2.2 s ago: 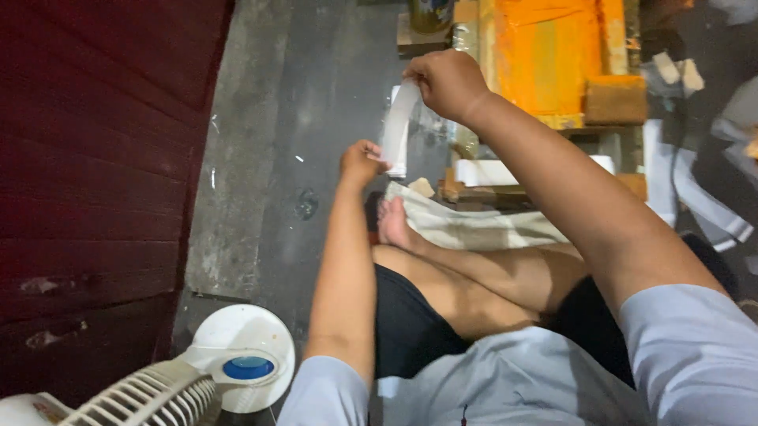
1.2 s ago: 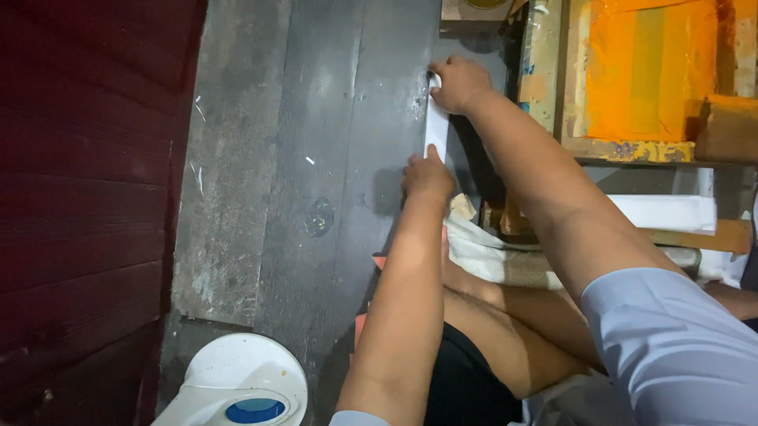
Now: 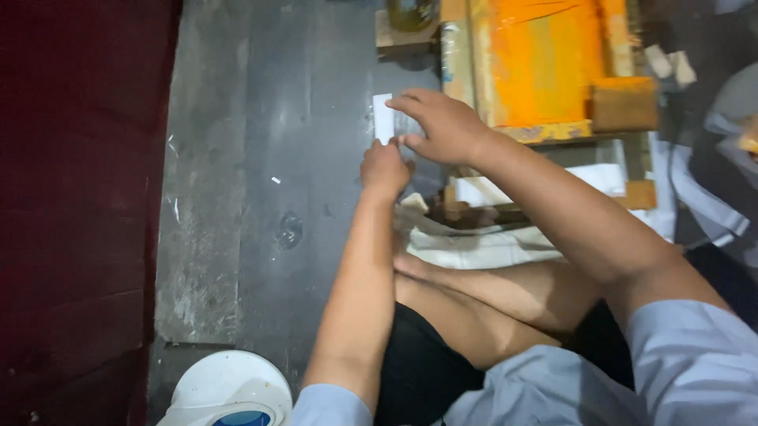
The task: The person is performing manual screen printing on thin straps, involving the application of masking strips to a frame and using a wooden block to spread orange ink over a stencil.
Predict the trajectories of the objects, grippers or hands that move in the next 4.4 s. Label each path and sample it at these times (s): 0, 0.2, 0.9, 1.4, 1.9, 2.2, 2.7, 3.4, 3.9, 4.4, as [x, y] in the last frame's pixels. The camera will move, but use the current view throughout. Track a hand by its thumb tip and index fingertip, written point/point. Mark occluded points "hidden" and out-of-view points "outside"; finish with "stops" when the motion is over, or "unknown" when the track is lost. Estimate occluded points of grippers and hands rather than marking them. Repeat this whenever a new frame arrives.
translucent white strip: hidden [524, 195] [559, 192] [554, 187] [568, 177] [564, 168] [579, 147] [578, 154] [535, 147] [534, 148]
left hand: [413, 163]/[395, 145] [431, 159]/[418, 142] [501, 215]/[498, 180] [500, 211]/[495, 180] [512, 207]/[503, 174] [491, 194]/[484, 169] [495, 186]/[483, 168] [495, 184]/[484, 163] [465, 174]/[453, 154] [461, 173]/[449, 154]
right hand: [405, 138]/[391, 102] [499, 154]/[493, 114] [607, 198]/[601, 165] [606, 194]/[601, 168] [633, 189]/[623, 158] [636, 162]/[629, 149] [626, 131]/[616, 126] [551, 162]/[541, 157] [601, 125]/[594, 121] [605, 128]/[600, 120]

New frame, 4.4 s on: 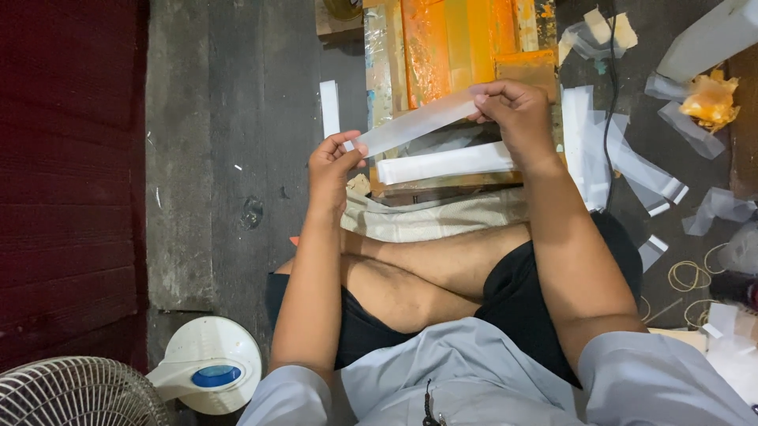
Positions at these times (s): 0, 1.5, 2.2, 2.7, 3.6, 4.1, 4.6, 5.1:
translucent white strip: [416, 122] [361, 162] [427, 120] [432, 117] [426, 115] [428, 118] [402, 132] [370, 167]
left hand: [365, 151]/[355, 134] [399, 141]/[410, 125] [367, 135]/[382, 125] [371, 142]/[372, 140] [372, 144]/[364, 142] [371, 143]/[358, 148] [371, 138]/[362, 109] [418, 152]/[424, 130]
right hand: [478, 99]/[476, 91] [430, 143]/[430, 135] [505, 98]/[507, 93] [499, 99]/[498, 94] [489, 104]/[495, 98] [494, 107]/[495, 87] [470, 119]/[471, 109] [423, 157]/[426, 146]

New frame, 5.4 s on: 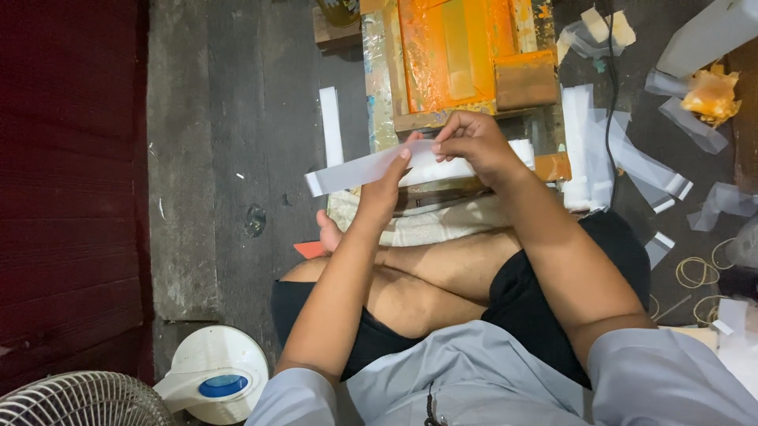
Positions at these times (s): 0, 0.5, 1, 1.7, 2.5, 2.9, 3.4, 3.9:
translucent white strip: [373, 167] [405, 147] [449, 125] [424, 153] [439, 105] [443, 71] [456, 63] [452, 63]
orange-inked wooden screen frame: [457, 45] [457, 45] [457, 45] [464, 40] outside outside outside outside
left hand: [405, 150]/[412, 131] [394, 144]/[400, 127] [387, 150]/[393, 141] [389, 177]/[385, 164] [436, 156]/[439, 138] [454, 138]/[447, 113] [470, 153]/[456, 121] [472, 153]/[458, 119]
right hand: [436, 149]/[437, 139] [474, 123]/[477, 113] [521, 99]/[523, 93] [502, 126]/[509, 67] outside outside stops

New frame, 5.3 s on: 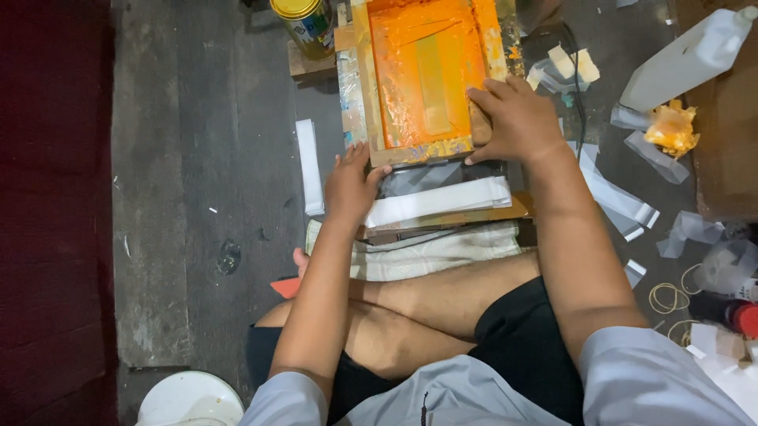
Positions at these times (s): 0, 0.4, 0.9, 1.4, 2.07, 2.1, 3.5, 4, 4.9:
wooden squeegee block: [493, 118] [486, 117] [423, 58] [435, 114] [422, 63] [422, 66] [425, 78] [429, 99] [477, 113]
right hand: [476, 164]/[472, 91] [487, 137]/[469, 119] [427, 76]/[419, 74] [441, 128]/[416, 113] [420, 76]/[414, 76] [419, 77]/[413, 77] [423, 90]/[418, 87] [425, 102]/[420, 104] [489, 134]/[467, 106]

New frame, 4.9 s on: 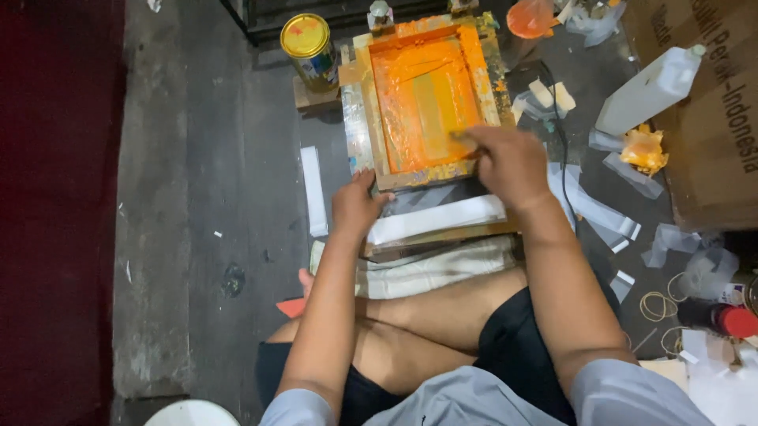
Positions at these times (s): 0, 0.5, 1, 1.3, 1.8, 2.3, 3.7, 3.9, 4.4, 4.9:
translucent white strip: hidden hidden [466, 180] [466, 180] [464, 161] [463, 175] [489, 220] [478, 210] [487, 201] [483, 207]
orange-inked wooden screen frame: [426, 103] [426, 103] [430, 96] [431, 88] [434, 81] [440, 86] [463, 117] stops
wooden squeegee block: [476, 140] [500, 158] [520, 143] [525, 121] [534, 106] [532, 112] [531, 168] stops
left hand: [390, 197]/[373, 172] [397, 197]/[378, 176] [395, 185]/[379, 181] [414, 180]/[385, 183] [448, 195]/[446, 176] [440, 206]/[439, 196] [391, 251]/[394, 236] [387, 244]/[382, 231] [400, 238]/[387, 224] [400, 243]/[387, 231]
right hand: [487, 158]/[466, 134] [497, 180]/[479, 145] [491, 153]/[492, 132] [494, 149]/[499, 125] [489, 141]/[515, 105] [488, 145]/[509, 109] [484, 174]/[474, 141] [480, 177]/[472, 142] [425, 234]/[427, 223] [457, 176]/[445, 165]

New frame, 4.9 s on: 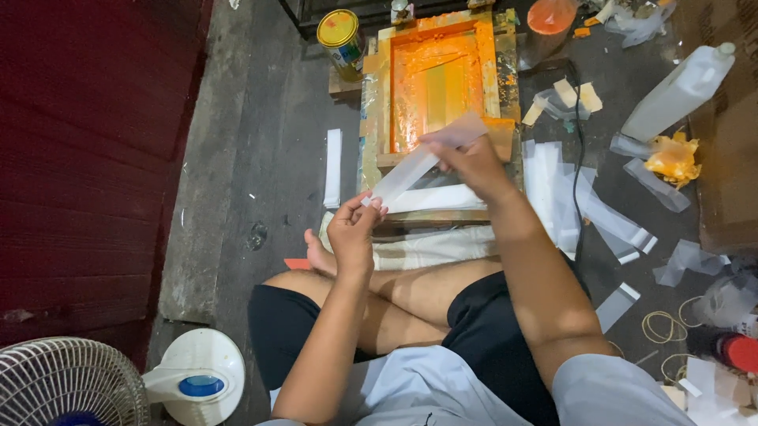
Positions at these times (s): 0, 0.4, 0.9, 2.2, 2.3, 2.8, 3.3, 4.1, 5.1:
translucent white strip: [424, 160] [424, 169] [420, 181] [435, 209] [426, 237] [438, 200] [391, 213] [280, 164] [275, 154]
left hand: [376, 204]/[369, 193] [377, 205]/[371, 196] [376, 212]/[374, 210] [444, 209]/[438, 183] [444, 201]/[445, 197] [423, 214]/[431, 231] [366, 232]/[373, 233] [308, 209]/[308, 202] [306, 197]/[307, 194]
right hand: [431, 146]/[425, 137] [475, 127]/[463, 122] [475, 136]/[466, 132] [440, 196]/[435, 196] [438, 200]/[434, 200] [452, 173]/[451, 168] [447, 185]/[442, 182] [307, 123]/[298, 119] [314, 125]/[306, 126]

